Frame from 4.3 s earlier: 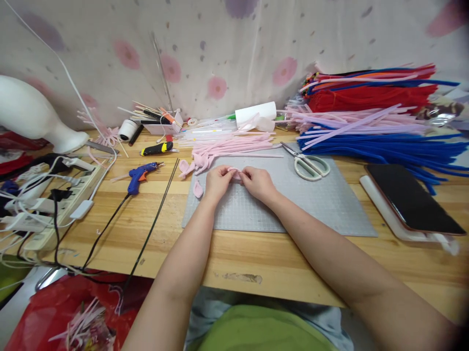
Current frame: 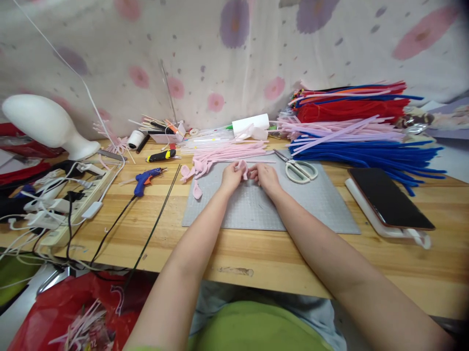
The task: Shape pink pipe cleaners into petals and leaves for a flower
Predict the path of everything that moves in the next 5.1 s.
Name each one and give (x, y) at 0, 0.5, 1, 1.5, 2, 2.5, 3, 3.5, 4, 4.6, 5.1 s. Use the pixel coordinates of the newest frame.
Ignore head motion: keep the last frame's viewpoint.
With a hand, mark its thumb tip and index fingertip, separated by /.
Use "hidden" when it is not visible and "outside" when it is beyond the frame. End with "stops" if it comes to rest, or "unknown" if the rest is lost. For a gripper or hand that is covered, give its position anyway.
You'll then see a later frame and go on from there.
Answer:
pink pipe cleaner petal: (196, 191) (196, 191) (196, 191) (196, 191) (196, 191) (196, 191) (196, 191) (196, 191) (196, 191) (197, 193) (213, 182)
left hand: (247, 165)/(246, 164) (249, 172)/(248, 176) (250, 174)/(247, 182) (244, 175)/(244, 180) (242, 175)/(241, 172) (241, 175)/(242, 175) (244, 175)/(244, 180) (240, 176)/(243, 182) (244, 173)/(243, 185) (191, 194)/(197, 188) (205, 180)/(210, 179)
right hand: (253, 163)/(249, 170) (249, 167)/(248, 168) (245, 168)/(245, 172) (245, 174)/(241, 170) (243, 175)/(243, 171) (242, 175)/(242, 170) (245, 173)/(242, 170) (243, 177)/(241, 170) (250, 167)/(249, 169) (268, 151)/(266, 164) (390, 190)/(394, 184)

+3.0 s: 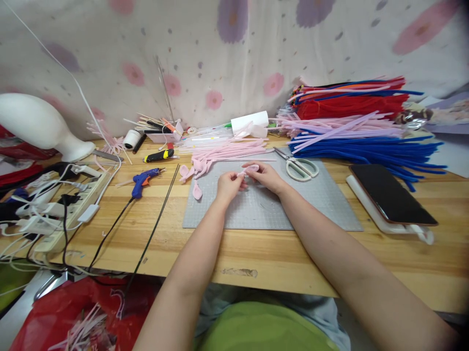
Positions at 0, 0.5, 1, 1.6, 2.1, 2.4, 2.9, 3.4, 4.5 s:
pink pipe cleaner petal: (197, 192) (197, 192) (197, 192) (198, 193) (214, 182) (223, 182) (231, 185) (233, 176) (233, 175)
left hand: (245, 174)/(245, 179) (241, 175)/(244, 181) (245, 172)/(245, 184) (191, 194)/(197, 188) (205, 180)/(210, 178) (217, 182)/(218, 182) (224, 182)/(221, 182) (222, 179)/(217, 176) (226, 180)/(228, 179)
right hand: (246, 172)/(242, 168) (245, 176)/(241, 169) (251, 165)/(250, 167) (270, 149)/(267, 162) (393, 187)/(396, 180) (390, 187)/(390, 182) (409, 189)/(403, 195) (406, 184)/(392, 173) (413, 203)/(393, 196)

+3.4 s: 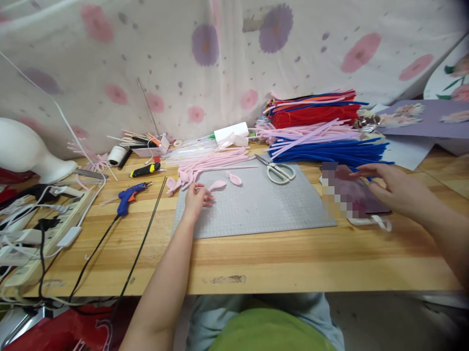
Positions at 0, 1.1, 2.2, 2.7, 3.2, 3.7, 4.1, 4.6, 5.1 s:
pink pipe cleaner petal: (218, 185) (218, 184) (196, 182) (196, 183) (195, 183) (195, 182) (194, 182) (199, 181) (216, 179)
left hand: (208, 189)/(203, 186) (212, 190)/(215, 188) (197, 185)/(196, 184) (197, 186)/(195, 187) (196, 186)/(194, 187) (197, 185)/(193, 184) (198, 185)/(194, 182) (204, 183)/(204, 183) (222, 181)/(220, 183)
right hand: (366, 181)/(355, 172) (373, 198)/(358, 192) (367, 184)/(363, 180) (363, 198)/(366, 176) (360, 205)/(360, 178) (368, 191)/(359, 173) (372, 189)/(355, 175) (356, 180)/(347, 174) (238, 176)/(241, 175)

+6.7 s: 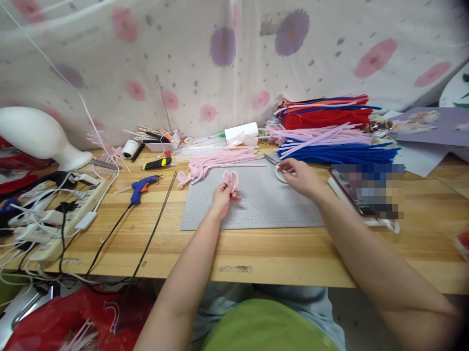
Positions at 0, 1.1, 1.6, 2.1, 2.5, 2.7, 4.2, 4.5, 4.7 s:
pink pipe cleaner petal: (234, 180) (236, 179) (240, 179) (240, 177) (239, 179) (240, 182) (243, 178) stops
left hand: (234, 182)/(234, 186) (237, 185)/(239, 185) (238, 183)/(242, 187) (238, 184)/(242, 188) (238, 186)/(241, 191) (238, 190)/(240, 194) (241, 183)/(241, 190) stops
right hand: (287, 175)/(279, 169) (238, 181)/(237, 181) (237, 181)/(240, 180) (238, 178)/(242, 177) (242, 173)/(242, 173) (244, 179)/(240, 177) (235, 179)/(240, 183) (235, 182)/(239, 181) (236, 181)/(239, 179)

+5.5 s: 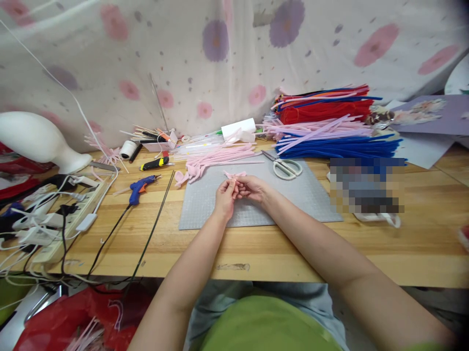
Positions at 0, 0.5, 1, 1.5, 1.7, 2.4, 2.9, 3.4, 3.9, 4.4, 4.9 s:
left hand: (236, 178)/(238, 185) (245, 184)/(246, 185) (245, 184)/(247, 186) (244, 184)/(247, 185) (244, 183)/(245, 184) (244, 185)/(246, 188) (242, 184)/(245, 185) (243, 186)/(243, 187) (240, 186)/(240, 189) (240, 186)/(239, 188) (234, 181)/(233, 183)
right hand: (230, 177)/(238, 182) (235, 174)/(239, 178) (234, 174)/(238, 182) (235, 173)/(241, 181) (235, 172)/(243, 180) (236, 173)/(240, 180) (240, 169)/(243, 181) (236, 178)/(243, 181) (233, 181)/(242, 184) (232, 180)/(239, 184) (337, 169)/(335, 166)

